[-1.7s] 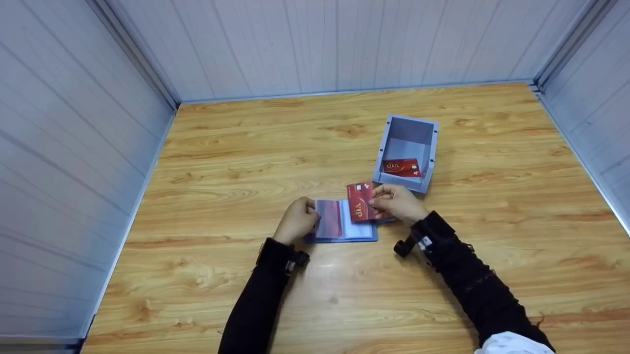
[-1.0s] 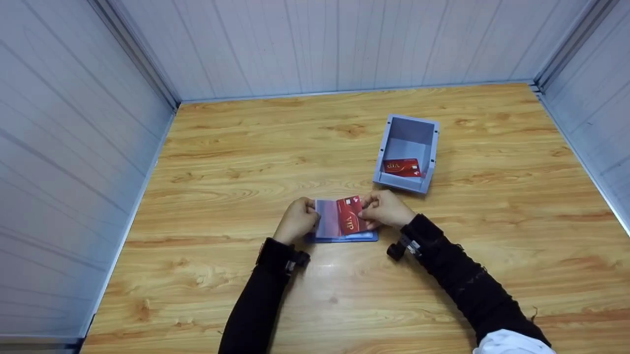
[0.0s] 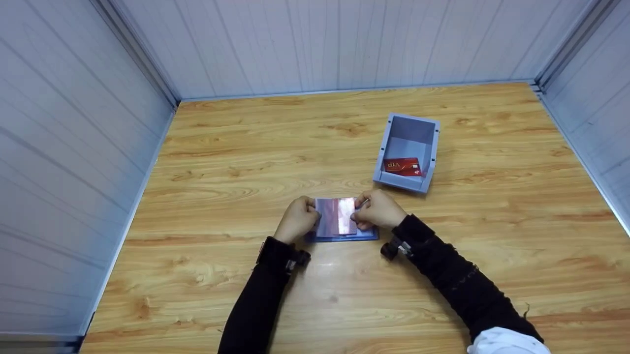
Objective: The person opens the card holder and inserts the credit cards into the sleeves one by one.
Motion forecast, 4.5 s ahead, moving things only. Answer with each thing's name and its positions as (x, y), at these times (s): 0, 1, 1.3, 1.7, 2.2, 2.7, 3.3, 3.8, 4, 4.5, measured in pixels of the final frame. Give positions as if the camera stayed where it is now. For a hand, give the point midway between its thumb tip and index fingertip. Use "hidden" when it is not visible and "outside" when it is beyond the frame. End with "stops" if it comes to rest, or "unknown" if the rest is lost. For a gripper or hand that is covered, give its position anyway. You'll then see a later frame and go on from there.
red VIP card: (345, 216) (337, 217) stops
left hand: (312, 210) (314, 210) (315, 209) (317, 208) (320, 209) (319, 208) (333, 216) stops
right hand: (351, 212) (344, 210) (343, 208) (340, 208) (340, 208) (346, 206) (358, 194) (388, 154) (393, 154) (388, 162)

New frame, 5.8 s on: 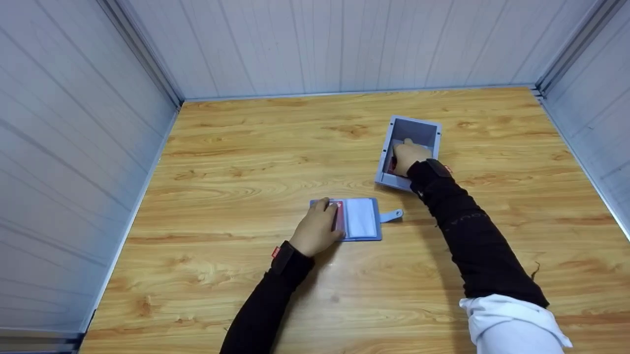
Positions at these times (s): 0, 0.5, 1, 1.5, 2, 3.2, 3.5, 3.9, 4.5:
red VIP card: (394, 164) (401, 167) (406, 154) (378, 161) (351, 190) (351, 209) stops
left hand: (336, 216) (337, 216) (336, 217) (336, 216) (336, 216) (337, 217) (338, 217) (338, 202) (337, 203)
right hand: (393, 163) (398, 157) (402, 138) (382, 147) (356, 176) (356, 196) stops

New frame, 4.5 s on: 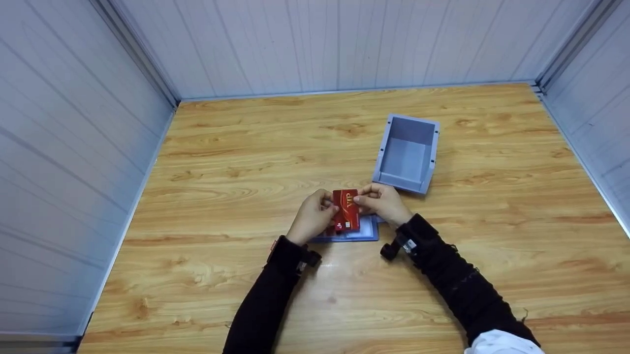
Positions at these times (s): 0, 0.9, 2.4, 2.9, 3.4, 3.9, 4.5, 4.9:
red VIP card: (330, 228) (330, 228) (330, 228) (330, 228) (330, 228) (328, 220) (333, 213) hidden
red VIP card: (345, 210) (332, 215) (356, 218) stops
left hand: (334, 204) (320, 201) (342, 205) (344, 207) (317, 200) (311, 199) (318, 191) (342, 198)
right hand: (351, 196) (366, 210) stops

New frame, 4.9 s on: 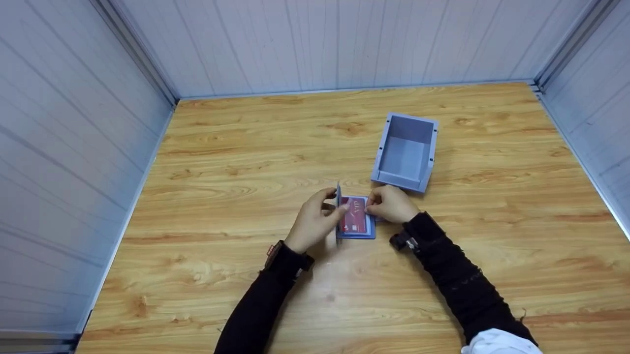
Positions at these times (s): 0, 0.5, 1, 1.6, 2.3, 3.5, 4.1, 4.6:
left hand: (340, 197) (347, 205) (356, 213) stops
right hand: (365, 208) (365, 207) (368, 206) (369, 205) (383, 216) (371, 211) (361, 213) (359, 211)

